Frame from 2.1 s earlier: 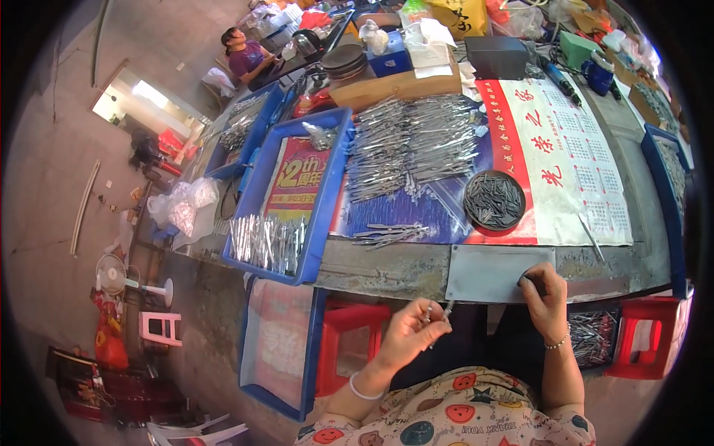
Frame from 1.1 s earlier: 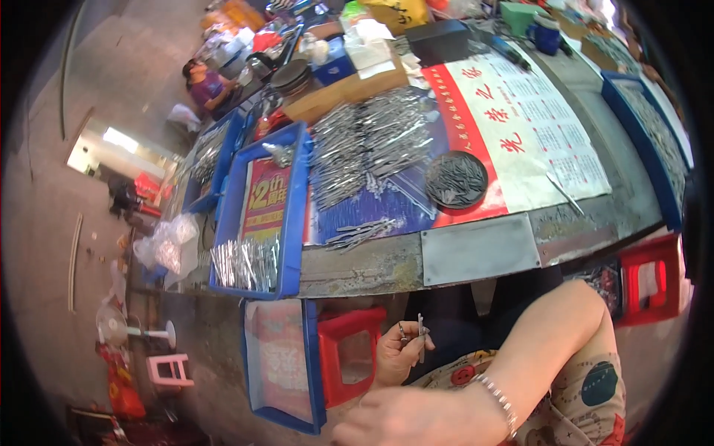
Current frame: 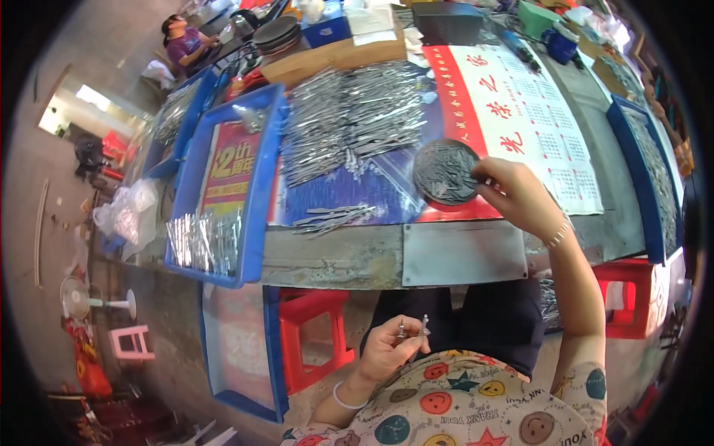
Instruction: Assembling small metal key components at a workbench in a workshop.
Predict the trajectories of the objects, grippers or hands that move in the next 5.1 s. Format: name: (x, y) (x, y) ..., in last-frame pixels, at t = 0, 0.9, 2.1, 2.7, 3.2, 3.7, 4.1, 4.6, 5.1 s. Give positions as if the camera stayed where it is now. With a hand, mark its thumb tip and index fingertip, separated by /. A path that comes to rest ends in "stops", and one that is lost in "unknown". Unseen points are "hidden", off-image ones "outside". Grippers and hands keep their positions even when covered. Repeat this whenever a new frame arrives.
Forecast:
pair of slim silver metal handles: (417, 329) (433, 333) (446, 335) (446, 339) (444, 344) (440, 346) (440, 349) (440, 345) (407, 321)
small dark metal blade: hidden hidden (462, 317) (457, 320) (455, 331) (452, 332) (451, 334) (449, 328) (420, 306)
left hand: (421, 339)/(425, 333) (433, 340)/(437, 338) (448, 345)/(449, 341) (444, 348)/(446, 348) (446, 348)/(444, 346) (444, 346)/(439, 340) (432, 354)/(436, 343) (432, 349)/(434, 339) (415, 325)/(405, 317)
right hand: (483, 188)/(480, 176) (466, 169)/(466, 166) (471, 313)/(460, 314) (461, 311)/(463, 318) (459, 326)/(459, 325) (459, 323)/(464, 323) (459, 325)/(462, 327) (454, 319)/(458, 322) (512, 256)/(509, 259)

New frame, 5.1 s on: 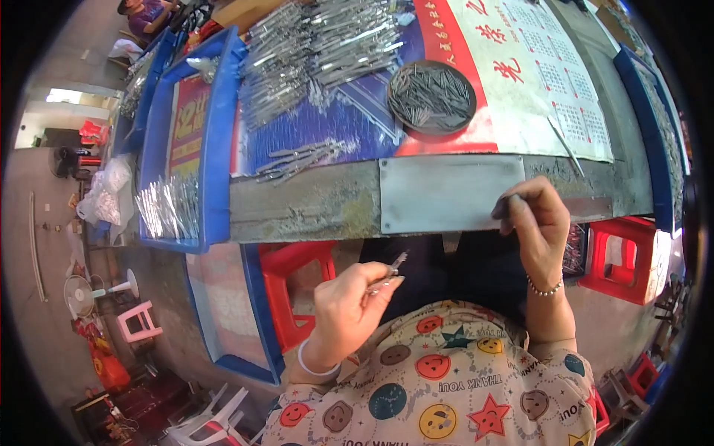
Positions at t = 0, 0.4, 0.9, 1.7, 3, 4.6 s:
pair of slim silver metal handles: (387, 277) (293, 176) (251, 50) (265, 32) (283, 18) hidden
small dark metal blade: (402, 258) (306, 160) hidden hidden hidden hidden
left hand: (396, 281)/(384, 272) (304, 175)/(293, 172) (258, 50)/(250, 52) (268, 35)/(260, 34) (282, 24)/(283, 17) (295, 144)/(291, 140)
right hand: (513, 199)/(509, 203) (522, 177)/(520, 173) (518, 184)/(519, 183) (517, 185)/(517, 185) (514, 189)/(516, 190) (508, 175)/(511, 176)

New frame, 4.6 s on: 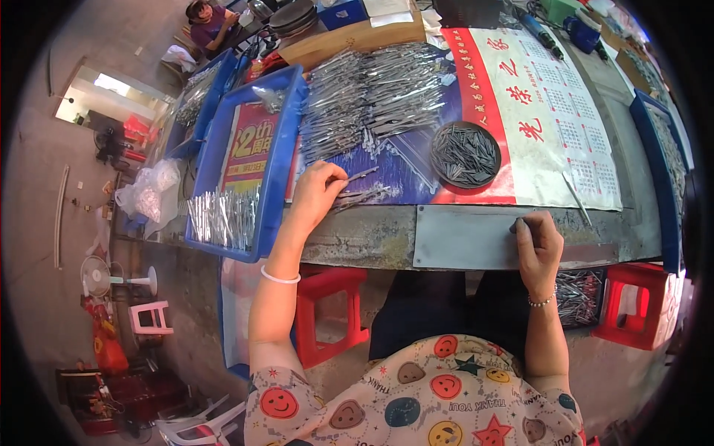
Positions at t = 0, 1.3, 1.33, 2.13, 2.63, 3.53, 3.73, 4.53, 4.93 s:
slim silver metal handle: (356, 177) (422, 320) (422, 320) (447, 318) (449, 317) (459, 311) (462, 312) (459, 312) (479, 318)
small dark metal blade: hidden hidden hidden hidden hidden (514, 159) (499, 177) (526, 251) (492, 310)
left hand: (344, 183)/(341, 179) (415, 334)/(425, 323) (416, 334)/(425, 323) (443, 331)/(451, 320) (447, 333)/(452, 321) (454, 326)/(458, 315) (456, 326)/(462, 316) (451, 323)/(459, 316) (471, 327)/(479, 313)
right hand: (519, 223)/(522, 224) (480, 154)/(478, 151) (480, 154)/(478, 152) (475, 154)/(473, 152) (475, 139)/(468, 132) (523, 166)/(519, 158) (516, 182)/(509, 176) (532, 255)/(534, 249) (503, 311)/(496, 307)

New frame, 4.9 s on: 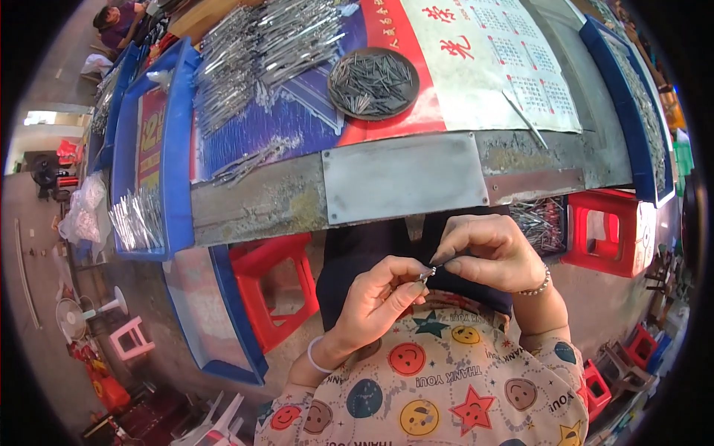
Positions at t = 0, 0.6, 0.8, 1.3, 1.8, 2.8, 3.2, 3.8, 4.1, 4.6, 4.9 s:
slim silver metal handle: (425, 277) (425, 286) (424, 286) (422, 288) (418, 278) (405, 274) (384, 265) (243, 168) (250, 166) (241, 247) (352, 306)
slim silver metal handle: hidden hidden hidden hidden hidden hidden hidden hidden hidden (247, 221) (366, 288)
small dark metal blade: (437, 266) (442, 279) (437, 280) (434, 284) (432, 274) (417, 271) (400, 258) hidden hidden hidden hidden
left hand: (417, 289)/(424, 270) (417, 294)/(424, 284) (416, 293)/(422, 283) (413, 295)/(413, 283) (402, 285)/(404, 272) (387, 285)/(392, 266) (369, 270)/(366, 257) (250, 176)/(240, 162) (254, 173)/(245, 166) (256, 225)/(241, 225) (367, 301)/(362, 290)
right hand: (453, 266)/(442, 262) (456, 277)/(454, 261) (451, 278)/(449, 262) (450, 285)/(452, 267) (440, 268)/(444, 260) (423, 264)/(432, 262) (443, 234)/(445, 235) (456, 190)/(459, 189) (456, 190)/(461, 188) (449, 181)/(453, 176) (397, 103)/(398, 89)

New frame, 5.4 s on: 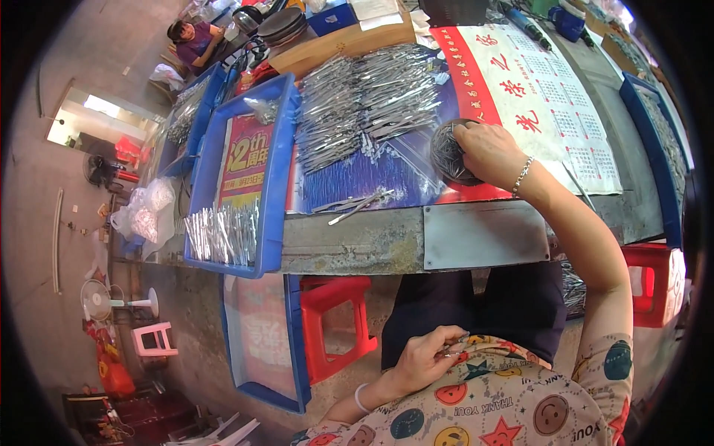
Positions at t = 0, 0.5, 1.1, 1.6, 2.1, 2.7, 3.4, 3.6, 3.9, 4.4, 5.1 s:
slim silver metal handle: (448, 353) (452, 345) (444, 345) (447, 344) (443, 342) (447, 348) (469, 353) (469, 353) (468, 346) (352, 249) (328, 61)
slim silver metal handle: (460, 338) (464, 330) (461, 330) (469, 332) (468, 334) (467, 336) (468, 329) (468, 328) (466, 322) (362, 228) (330, 58)
small dark metal blade: hidden hidden (478, 239) (478, 320) (473, 323) (471, 330) (473, 326) (472, 325) (471, 319) hidden hidden
left hand: (459, 348)/(458, 331) (462, 344)/(466, 322) (463, 338)/(461, 324) (468, 338)/(465, 328) (464, 340)/(466, 337) (466, 347)/(464, 340) (462, 338)/(462, 326) (462, 338)/(463, 326) (460, 331)/(460, 321) (364, 235)/(357, 229) (331, 67)/(324, 64)
right hand: (472, 147)/(467, 145) (474, 147)/(478, 144) (488, 233)/(484, 221) (481, 308)/(487, 307) (474, 310)/(482, 309) (476, 324)/(483, 320) (480, 319)/(486, 318) (479, 318)/(485, 319) (474, 315)/(482, 315) (533, 235)/(531, 229) (520, 242)/(526, 238)

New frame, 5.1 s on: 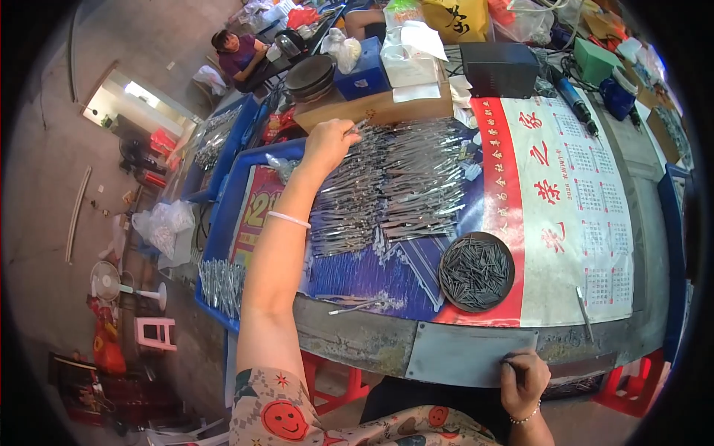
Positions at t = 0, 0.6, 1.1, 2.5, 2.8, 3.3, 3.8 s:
left hand: (357, 136)/(351, 131) (350, 127)/(346, 128) (349, 135)/(351, 131) (339, 139)/(346, 134) (337, 240)/(342, 231) (353, 308)/(355, 294) (359, 302)/(361, 297)

